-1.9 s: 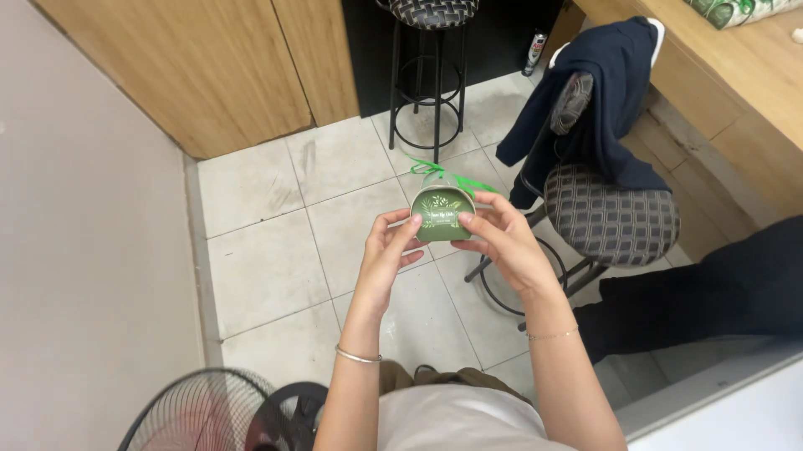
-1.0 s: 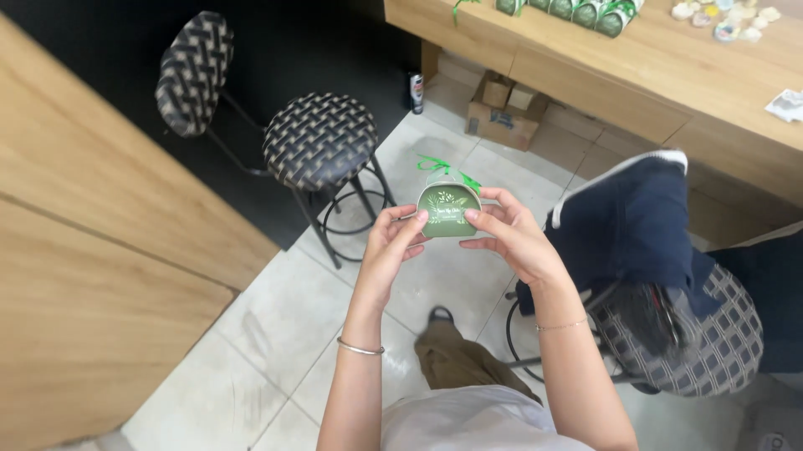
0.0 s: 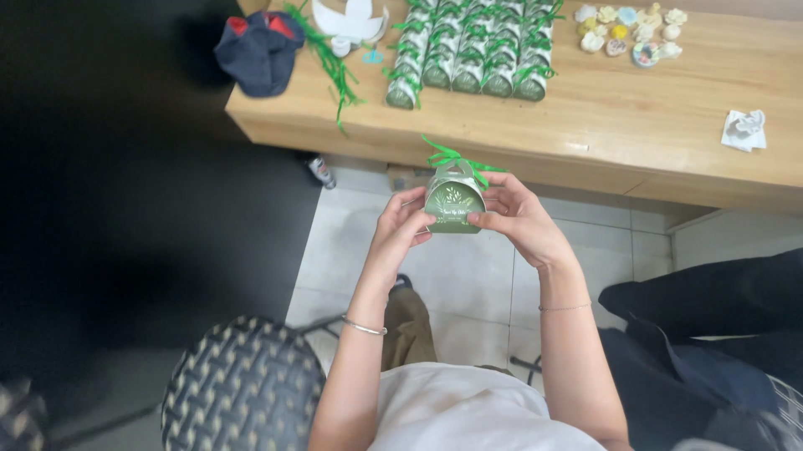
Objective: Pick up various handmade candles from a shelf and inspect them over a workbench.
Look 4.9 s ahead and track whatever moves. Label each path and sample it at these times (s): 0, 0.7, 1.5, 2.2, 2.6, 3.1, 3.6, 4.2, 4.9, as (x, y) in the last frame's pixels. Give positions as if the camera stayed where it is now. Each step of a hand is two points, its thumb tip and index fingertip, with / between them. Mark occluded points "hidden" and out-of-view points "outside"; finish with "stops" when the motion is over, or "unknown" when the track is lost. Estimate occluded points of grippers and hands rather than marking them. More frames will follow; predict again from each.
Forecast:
green gift box with ribbon: (454, 203) (451, 106) (438, 99) (441, 96) (441, 96) (441, 96) hidden hidden hidden
left hand: (428, 216)/(423, 192) (435, 129)/(431, 116) (425, 119)/(389, 111) (418, 119)/(377, 114) (375, 88)/(363, 92) (303, 243)/(285, 247) outside outside outside
right hand: (474, 222)/(476, 178) (457, 124)/(468, 95) (443, 120)/(455, 90) (443, 118)/(455, 78) (420, 37)/(406, 17) (313, 197)/(276, 183) outside outside outside

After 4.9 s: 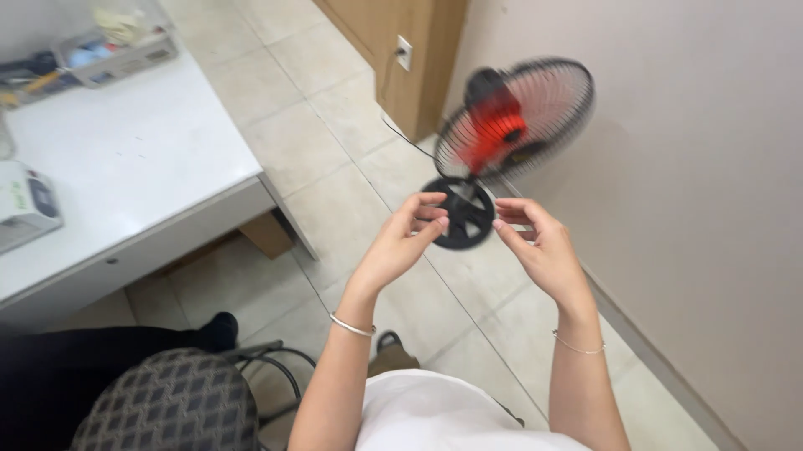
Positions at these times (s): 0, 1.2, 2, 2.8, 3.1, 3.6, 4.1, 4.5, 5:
left hand: (443, 222)/(442, 197) outside outside outside outside outside outside outside outside
right hand: (496, 224)/(498, 202) outside outside outside outside outside outside outside outside

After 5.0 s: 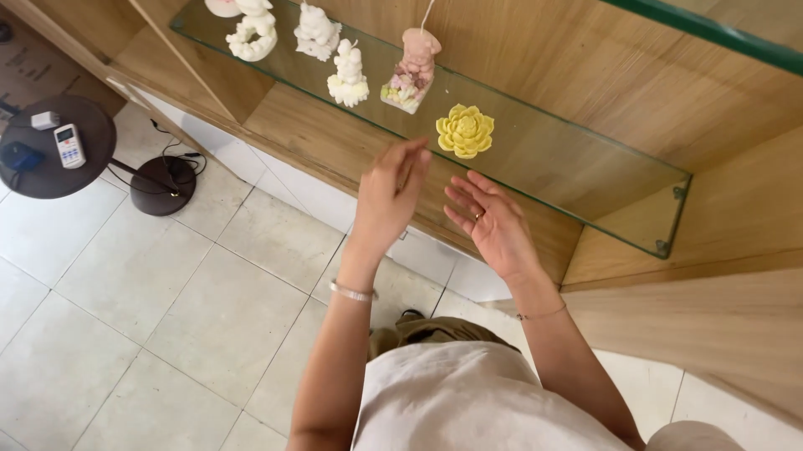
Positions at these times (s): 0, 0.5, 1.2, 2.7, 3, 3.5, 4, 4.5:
large yellow flower candle: (464, 130) (464, 130) (457, 155) outside outside outside outside outside
left hand: (425, 156)/(423, 140) (454, 55)/(481, 76) (441, 81)/(468, 108) (641, 385)/(659, 445) outside outside outside outside
right hand: (481, 192)/(468, 174) (476, 180)/(453, 167) (497, 183)/(466, 166) outside outside outside outside outside

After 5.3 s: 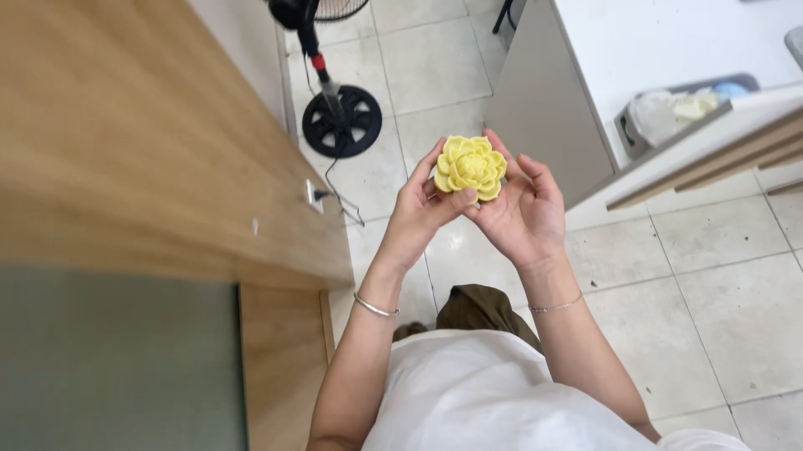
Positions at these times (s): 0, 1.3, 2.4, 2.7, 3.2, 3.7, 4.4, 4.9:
large yellow flower candle: (470, 169) outside outside outside outside outside outside outside
left hand: (469, 191)/(447, 141) outside outside outside outside outside outside outside
right hand: (525, 159)/(486, 131) outside outside outside outside outside outside outside

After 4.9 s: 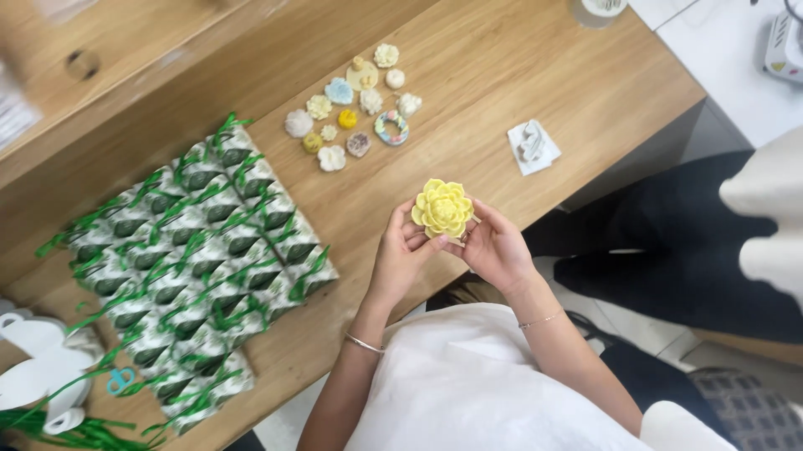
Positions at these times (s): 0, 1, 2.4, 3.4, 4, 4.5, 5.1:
large yellow flower candle: (442, 209) (451, 45) hidden (448, 22) (448, 22) hidden hidden
left hand: (443, 236)/(424, 197) (492, 187)/(482, 175) (483, 193)/(468, 184) (449, 181)/(449, 173) (361, 355)/(362, 319) outside outside
right hand: (481, 203)/(454, 195) (466, 38)/(453, 37) (461, 13)/(449, 15) (491, 56)/(473, 53) (417, 188)/(391, 193) (308, 412)/(280, 432) outside

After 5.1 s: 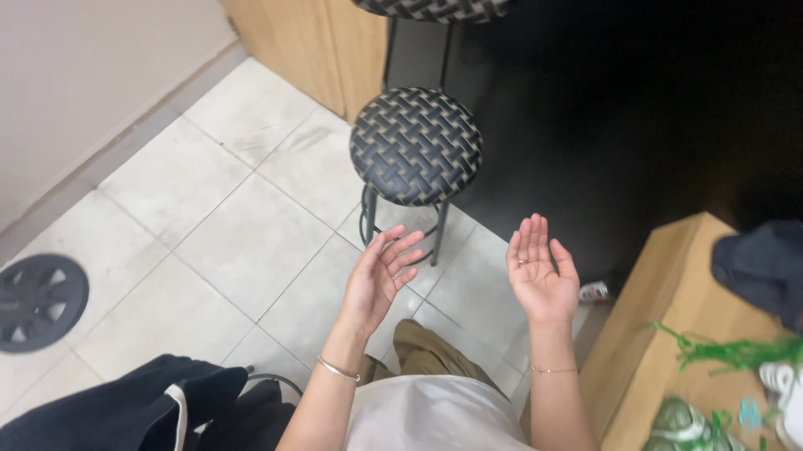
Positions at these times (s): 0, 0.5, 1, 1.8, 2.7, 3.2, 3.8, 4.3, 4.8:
left hand: (377, 236)/(403, 229) (240, 230)/(259, 214) outside/(2, 156) outside outside outside unknown
right hand: (554, 242)/(546, 220) (389, 148)/(375, 136) (167, 80)/(145, 75) outside outside outside outside unknown

